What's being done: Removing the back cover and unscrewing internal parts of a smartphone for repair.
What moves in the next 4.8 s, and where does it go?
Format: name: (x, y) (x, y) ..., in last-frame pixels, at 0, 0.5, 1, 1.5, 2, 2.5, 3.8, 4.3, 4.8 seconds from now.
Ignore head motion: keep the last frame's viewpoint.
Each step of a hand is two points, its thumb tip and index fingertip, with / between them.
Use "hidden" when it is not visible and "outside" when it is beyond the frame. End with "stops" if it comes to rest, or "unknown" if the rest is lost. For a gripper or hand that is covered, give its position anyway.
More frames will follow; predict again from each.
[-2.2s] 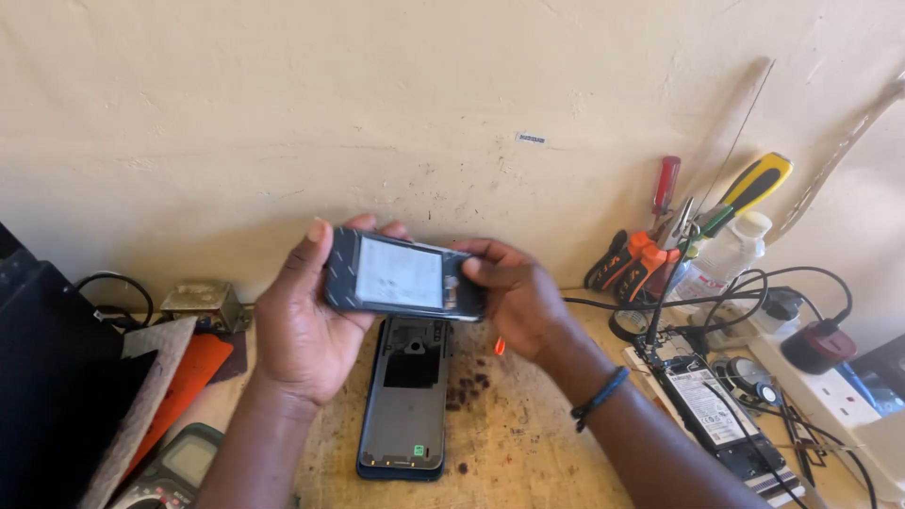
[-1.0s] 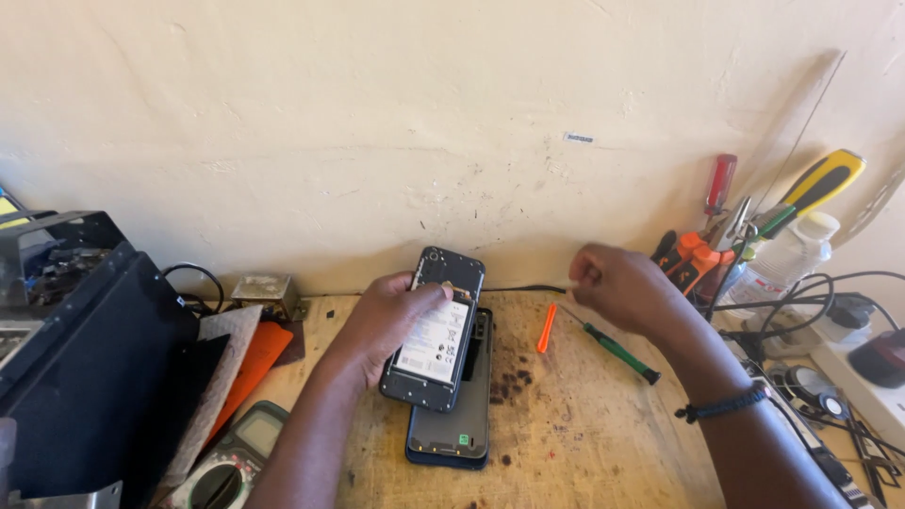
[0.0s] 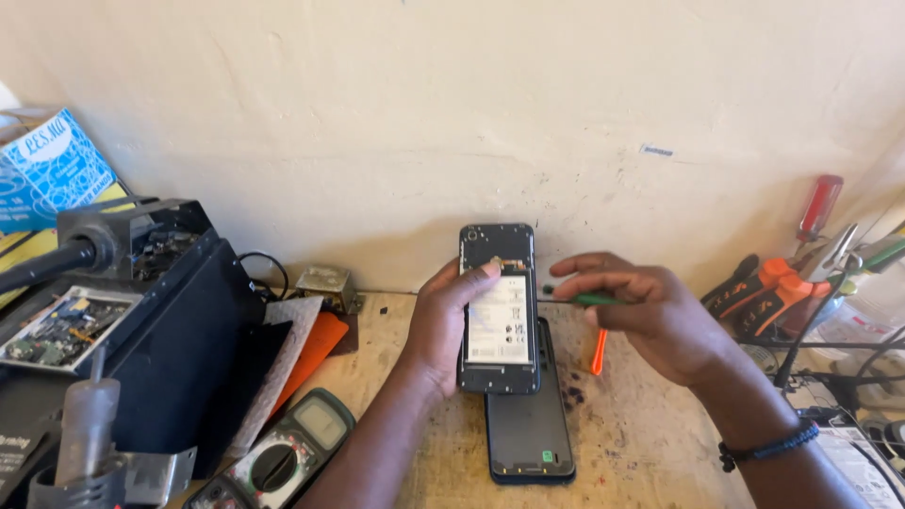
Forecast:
opened Nokia smartphone with exposed battery: (498, 310) (495, 314) (496, 329) (495, 330) (496, 334) (486, 354) stops
green precision screwdriver: (594, 300) (630, 264) (612, 269) (612, 273) (601, 280) (575, 302) stops
left hand: (497, 276)/(499, 263) (443, 242)/(532, 261) (455, 243)/(541, 279) (455, 243)/(544, 281) (456, 245)/(539, 286) (477, 263)/(523, 303) (484, 261)/(531, 309) (477, 256)/(529, 311) (472, 254)/(526, 310)
right hand: (581, 320)/(560, 291) (641, 257)/(657, 226) (607, 281)/(651, 249) (608, 282)/(650, 259) (591, 292)/(630, 271) (577, 294)/(577, 297) (574, 303)/(578, 271) (563, 310)/(574, 268) (566, 304)/(572, 282)

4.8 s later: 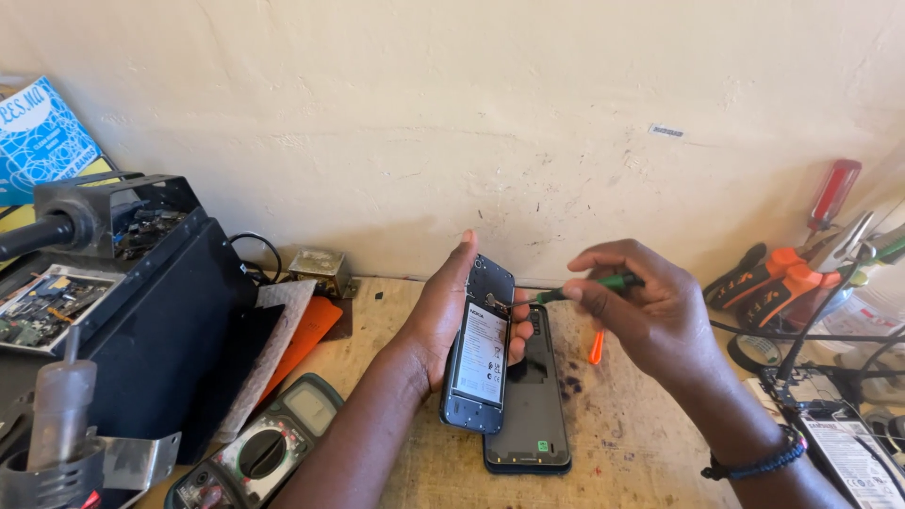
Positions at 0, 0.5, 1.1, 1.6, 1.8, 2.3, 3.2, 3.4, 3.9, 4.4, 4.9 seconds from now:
opened Nokia smartphone with exposed battery: (481, 344) (482, 346) (483, 345) (479, 342) (484, 345) (454, 341) (464, 344) (466, 346) (466, 348) (463, 342) (459, 340)
green precision screwdriver: (575, 290) (572, 289) (573, 282) (566, 270) (576, 275) (586, 292) (598, 275) (596, 276) (585, 279) (547, 290) (559, 280)
left hand: (473, 237)/(528, 296) (476, 239)/(530, 298) (478, 239)/(529, 298) (474, 238)/(525, 299) (479, 236)/(530, 298) (472, 222)/(507, 302) (481, 227)/(537, 305) (483, 230)/(539, 306) (480, 231)/(536, 305) (463, 231)/(516, 301) (467, 228)/(517, 300)
right hand: (570, 290)/(577, 267) (562, 302)/(578, 258) (563, 280)/(583, 255) (560, 270)/(577, 239) (564, 271)/(580, 246) (572, 293)/(581, 264) (595, 269)/(610, 253) (589, 271)/(608, 258) (575, 276)/(590, 259) (547, 294)/(535, 255) (556, 287)/(551, 245)

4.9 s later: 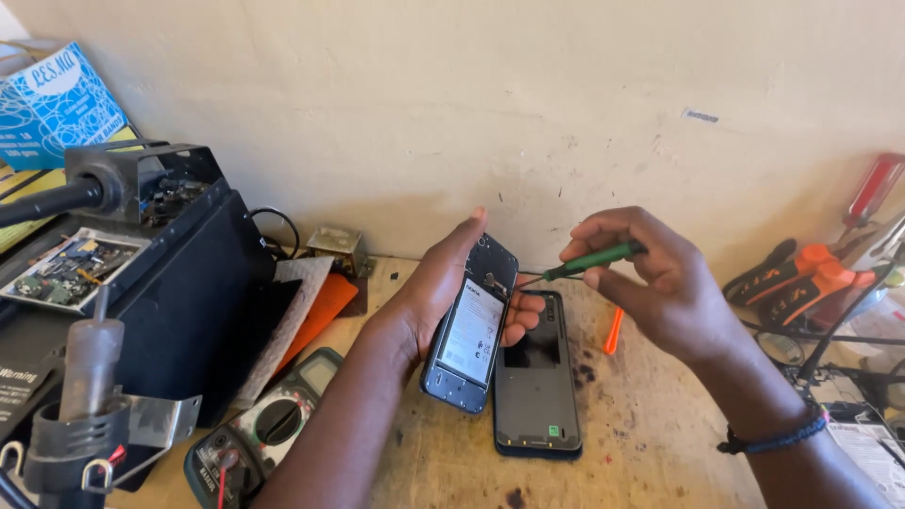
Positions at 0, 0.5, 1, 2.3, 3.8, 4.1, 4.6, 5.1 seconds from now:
opened Nokia smartphone with exposed battery: (471, 322) (469, 323) (473, 325) (461, 319) (474, 342) (479, 348) stops
green precision screwdriver: (577, 266) (579, 268) (577, 272) (585, 288) (601, 264) stops
left hand: (484, 210)/(532, 285) (484, 210)/(534, 285) (482, 209)/(535, 288) (480, 198)/(522, 284) (501, 229)/(547, 272) (506, 240)/(547, 280) stops
right hand: (573, 272)/(571, 230) (576, 269)/(576, 239) (583, 269)/(583, 251) (576, 299)/(582, 271) (596, 268)/(615, 248) stops

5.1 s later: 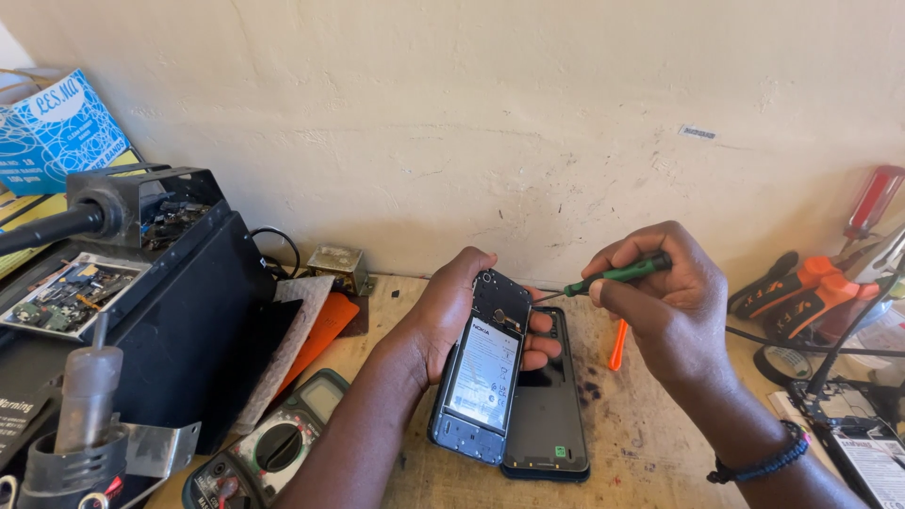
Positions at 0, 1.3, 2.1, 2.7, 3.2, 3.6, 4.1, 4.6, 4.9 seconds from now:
left hand: (502, 258)/(548, 295) (495, 257)/(538, 298) (495, 257)/(537, 299) (498, 258)/(538, 301) (499, 258)/(540, 301) (502, 257)/(543, 300) (498, 252)/(537, 294) (498, 252)/(538, 295) (492, 252)/(528, 296)
right hand: (594, 284)/(613, 263) (579, 267)/(589, 259) (587, 289)/(586, 244) (593, 257)/(585, 261) (588, 273)/(594, 250) (586, 275)/(600, 254) (579, 291)/(591, 249) (582, 289)/(596, 262) (599, 289)/(611, 263)

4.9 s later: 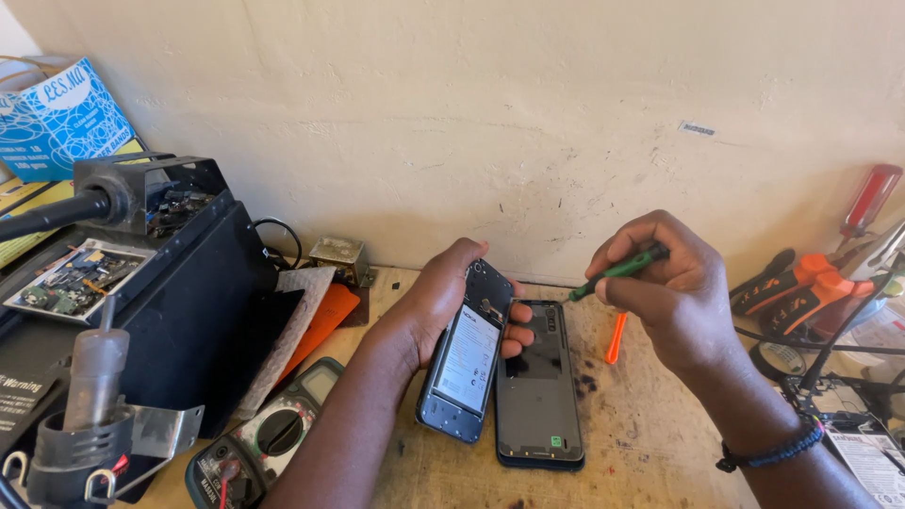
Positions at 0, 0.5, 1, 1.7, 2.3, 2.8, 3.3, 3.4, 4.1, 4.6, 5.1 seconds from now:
opened Nokia smartphone with exposed battery: (465, 351) (464, 367) (455, 370) (465, 365) (464, 363) (465, 361) (465, 361) (464, 360) stops
green precision screwdriver: (601, 280) (584, 305) (588, 304) (597, 276) (579, 280) (572, 275) (574, 278) (575, 279) (576, 273) stops
left hand: (492, 248)/(526, 292) (512, 265)/(542, 323) (509, 272)/(533, 333) (510, 261)/(549, 318) (501, 260)/(538, 314) (496, 256)/(532, 308) (497, 257)/(533, 308) (498, 257)/(534, 308) stops
right hand: (597, 286)/(609, 260) (576, 316)/(575, 288) (582, 310)/(586, 284) (594, 280)/(612, 264) (572, 283)/(577, 267) (564, 290)/(573, 234) (575, 267)/(580, 256) (588, 252)/(579, 259) (568, 271)/(582, 241) (573, 271)/(588, 246) (568, 279)/(584, 251)

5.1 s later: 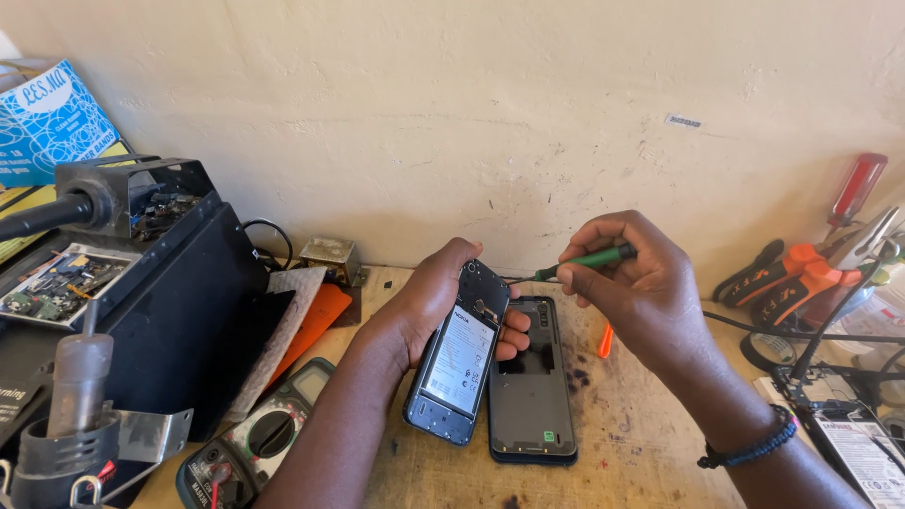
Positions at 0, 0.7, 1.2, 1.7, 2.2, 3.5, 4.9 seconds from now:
green precision screwdriver: (568, 267) (576, 292) (579, 292) (586, 263) (581, 263) (571, 269) (570, 263)
left hand: (488, 249)/(527, 297) (488, 245)/(523, 300) (495, 264)/(525, 324) (498, 252)/(537, 305) (498, 256)/(538, 305) (495, 252)/(532, 301) (492, 250)/(529, 297)
right hand: (558, 275)/(574, 246) (566, 300)/(570, 278) (572, 298)/(578, 275) (582, 258)/(606, 250) (572, 264)/(596, 256) (570, 254)/(573, 238) (562, 273)/(581, 238)

